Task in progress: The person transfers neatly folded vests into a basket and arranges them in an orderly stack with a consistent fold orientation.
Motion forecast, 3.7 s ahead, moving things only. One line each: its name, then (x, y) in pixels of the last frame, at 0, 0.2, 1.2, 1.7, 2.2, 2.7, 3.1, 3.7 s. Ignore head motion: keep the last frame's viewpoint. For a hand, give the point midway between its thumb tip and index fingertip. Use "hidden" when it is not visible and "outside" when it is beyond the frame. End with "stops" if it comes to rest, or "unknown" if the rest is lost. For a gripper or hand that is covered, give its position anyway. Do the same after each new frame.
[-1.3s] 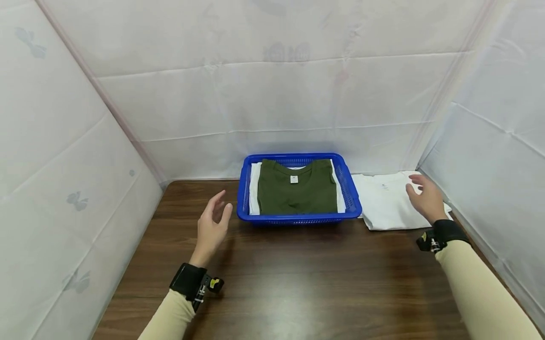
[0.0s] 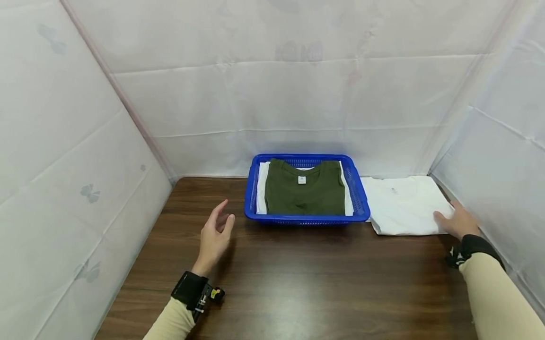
folded white vest: (407, 205) (406, 206) (405, 208) (410, 217) (419, 230) (425, 250) (420, 260) (391, 270)
left hand: (223, 208) (223, 210) (225, 216) (225, 220) (228, 221) (230, 222) (235, 224) (244, 231)
right hand: (442, 208) (440, 210) (441, 218) (449, 229) (458, 241) (467, 262) (461, 269) (428, 273)

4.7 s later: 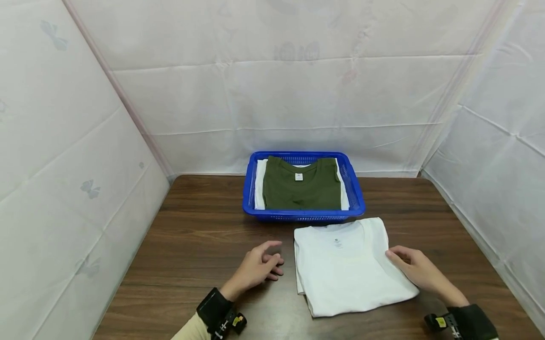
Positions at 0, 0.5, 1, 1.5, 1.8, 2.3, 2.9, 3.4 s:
folded white vest: (347, 266) (335, 268) (323, 270) (323, 270) (322, 270) (320, 270) (319, 272) (318, 266)
left hand: (274, 250) (271, 250) (268, 251) (273, 253) (274, 252) (269, 251) (263, 251) (255, 243)
right hand: (381, 252) (367, 251) (355, 254) (348, 256) (348, 254) (352, 257) (355, 256) (360, 247)

